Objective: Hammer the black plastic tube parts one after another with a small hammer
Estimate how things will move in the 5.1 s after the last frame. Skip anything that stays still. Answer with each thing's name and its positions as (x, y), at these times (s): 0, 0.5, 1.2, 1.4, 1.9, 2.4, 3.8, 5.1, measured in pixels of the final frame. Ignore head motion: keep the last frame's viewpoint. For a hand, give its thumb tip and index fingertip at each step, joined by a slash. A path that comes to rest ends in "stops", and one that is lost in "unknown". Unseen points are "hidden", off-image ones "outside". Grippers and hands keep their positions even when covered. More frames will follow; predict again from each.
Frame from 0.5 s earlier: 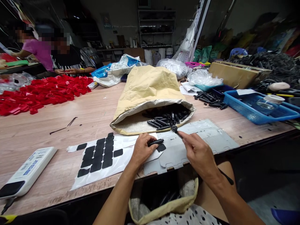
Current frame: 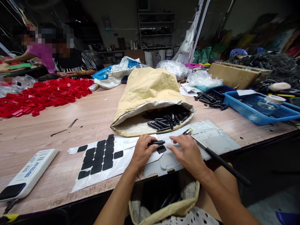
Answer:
small hammer with yellow-green face and black grip: (195, 139) (195, 139) (195, 139) (195, 139) (195, 139) (192, 137) (162, 140) (183, 130)
right hand: (172, 144)/(171, 138) (163, 144)/(162, 143) (166, 146)/(164, 140) (166, 146)/(164, 140) (197, 138)/(196, 132) (197, 140)/(196, 137) (173, 144)/(165, 135) (189, 136)/(182, 128)

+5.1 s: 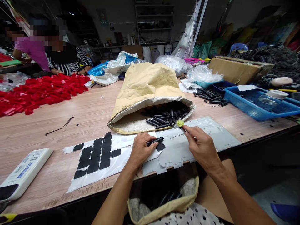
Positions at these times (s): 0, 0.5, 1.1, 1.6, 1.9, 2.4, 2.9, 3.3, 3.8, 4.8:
small hammer with yellow-green face and black grip: (182, 127) (169, 132) (196, 129) (197, 129) (199, 128) stops
black plastic tube: (155, 141) (156, 141) (158, 139) (158, 141) (158, 141) (159, 143) (159, 142) (187, 191) hidden hidden
left hand: (157, 143)/(158, 140) (157, 144)/(159, 140) (155, 139)/(158, 140) (155, 139)/(158, 140) (155, 140)/(159, 140) (157, 141)/(159, 142) (157, 141)/(159, 142) (179, 193)/(183, 189) (167, 194)/(166, 191) (156, 142)/(156, 138)
right hand: (188, 133)/(181, 125) (178, 139)/(169, 132) (203, 133)/(197, 127) (203, 133)/(197, 127) (184, 136)/(183, 127) (160, 145)/(163, 144) (173, 144)/(172, 134) (199, 134)/(200, 128) (199, 134)/(200, 128) (202, 131)/(200, 129)

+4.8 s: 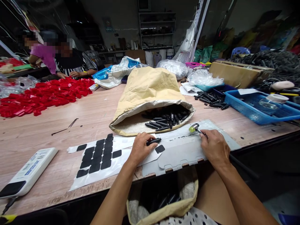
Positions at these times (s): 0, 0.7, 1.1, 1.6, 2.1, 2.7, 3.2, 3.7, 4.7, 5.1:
small hammer with yellow-green face and black grip: (198, 131) (153, 135) (149, 136) (162, 130) (174, 133) (194, 132) (196, 131) stops
black plastic tube: (154, 141) (154, 141) (154, 142) (154, 141) (155, 140) (155, 139) (180, 197) hidden hidden hidden
black plastic tube: hidden hidden hidden hidden hidden hidden hidden hidden (146, 119) (156, 144)
left hand: (156, 143)/(156, 140) (156, 145)/(155, 141) (156, 145)/(154, 143) (155, 144)/(155, 142) (154, 138)/(155, 143) (152, 136)/(151, 145) (175, 196)/(177, 194) (165, 148)/(164, 146) (147, 122)/(146, 119) (158, 147)/(158, 142)
right hand: (202, 134)/(200, 132) (167, 141)/(161, 134) (166, 142)/(158, 135) (175, 137)/(169, 129) (183, 138)/(178, 132) (201, 136)/(198, 132) stops

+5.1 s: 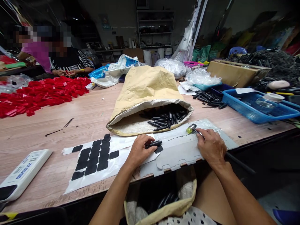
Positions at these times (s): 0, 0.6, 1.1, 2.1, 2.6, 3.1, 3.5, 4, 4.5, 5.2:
small hammer with yellow-green face and black grip: (195, 131) (162, 137) (164, 135) (200, 129) (199, 129) (199, 129) (200, 130) (199, 126) (162, 140) (156, 143)
black plastic tube: (154, 144) (154, 144) (153, 144) (156, 143) (172, 190) hidden hidden hidden hidden hidden
black plastic tube: hidden hidden hidden hidden hidden (155, 124) (153, 136) (152, 144) (153, 144) (150, 145)
left hand: (156, 147)/(156, 142) (155, 147)/(155, 145) (155, 147)/(155, 145) (153, 139)/(150, 149) (169, 189)/(173, 185) (153, 126)/(155, 123) (153, 138)/(153, 137) (154, 147)/(153, 143) stops
right hand: (200, 134)/(197, 130) (170, 144)/(163, 136) (172, 143)/(164, 135) (203, 133)/(201, 128) (203, 133)/(201, 128) (202, 133)/(201, 128) (203, 132)/(201, 128) (202, 131)/(199, 124) (169, 144)/(162, 138) (165, 146)/(157, 140)

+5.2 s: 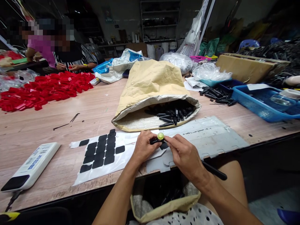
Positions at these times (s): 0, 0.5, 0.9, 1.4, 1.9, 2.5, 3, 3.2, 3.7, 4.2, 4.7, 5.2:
small hammer with yellow-green face and black grip: (163, 139) (178, 130) (206, 125) (207, 125) (207, 125) (206, 125) (194, 126) (171, 133) (169, 130) (197, 126) (211, 124) (211, 124)
black plastic tube: (156, 141) (158, 140) (159, 140) (179, 184) hidden hidden hidden hidden hidden hidden hidden hidden
black plastic tube: (166, 125) (166, 125) (166, 125) (166, 125) (167, 123) (159, 138) (159, 139) (160, 139) (160, 139) (159, 139) (158, 138) (169, 148)
left hand: (161, 142)/(160, 140) (160, 142)/(160, 140) (160, 140)/(160, 140) (173, 185)/(176, 181) (166, 126)/(167, 125) (162, 139)/(162, 136) (160, 142)/(160, 139) (160, 142)/(160, 139) (160, 142)/(160, 139) (159, 142)/(161, 139) (160, 141)/(161, 138) (170, 152)/(171, 155)
right hand: (173, 143)/(164, 135) (185, 135)/(178, 128) (210, 129)/(207, 125) (210, 129)/(207, 124) (210, 128)/(207, 124) (209, 128)/(207, 124) (198, 131)/(194, 124) (178, 137)/(172, 131) (175, 136)/(168, 130) (202, 130)/(198, 125) (214, 128)/(212, 124) (214, 128)/(212, 124)

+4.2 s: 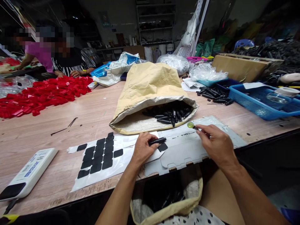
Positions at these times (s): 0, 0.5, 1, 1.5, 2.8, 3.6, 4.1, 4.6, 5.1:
small hammer with yellow-green face and black grip: (194, 127) (208, 124) (209, 124) (209, 125) (209, 124) (164, 140) (159, 143) (178, 132) (192, 131)
black plastic tube: (157, 141) (157, 140) (168, 150) hidden hidden hidden hidden hidden hidden
left hand: (157, 144)/(159, 141) (158, 143)/(159, 140) (168, 154)/(169, 157) (174, 181)/(174, 175) (160, 145)/(159, 142) (159, 146)/(158, 142) (159, 146)/(158, 145) (159, 146)/(159, 143) (161, 143)/(160, 142)
right hand: (200, 131)/(196, 126) (212, 128)/(209, 124) (212, 128)/(210, 124) (212, 128)/(210, 123) (212, 128)/(209, 124) (171, 144)/(164, 138) (168, 146)/(160, 140) (183, 137)/(177, 130) (197, 134)/(194, 129)

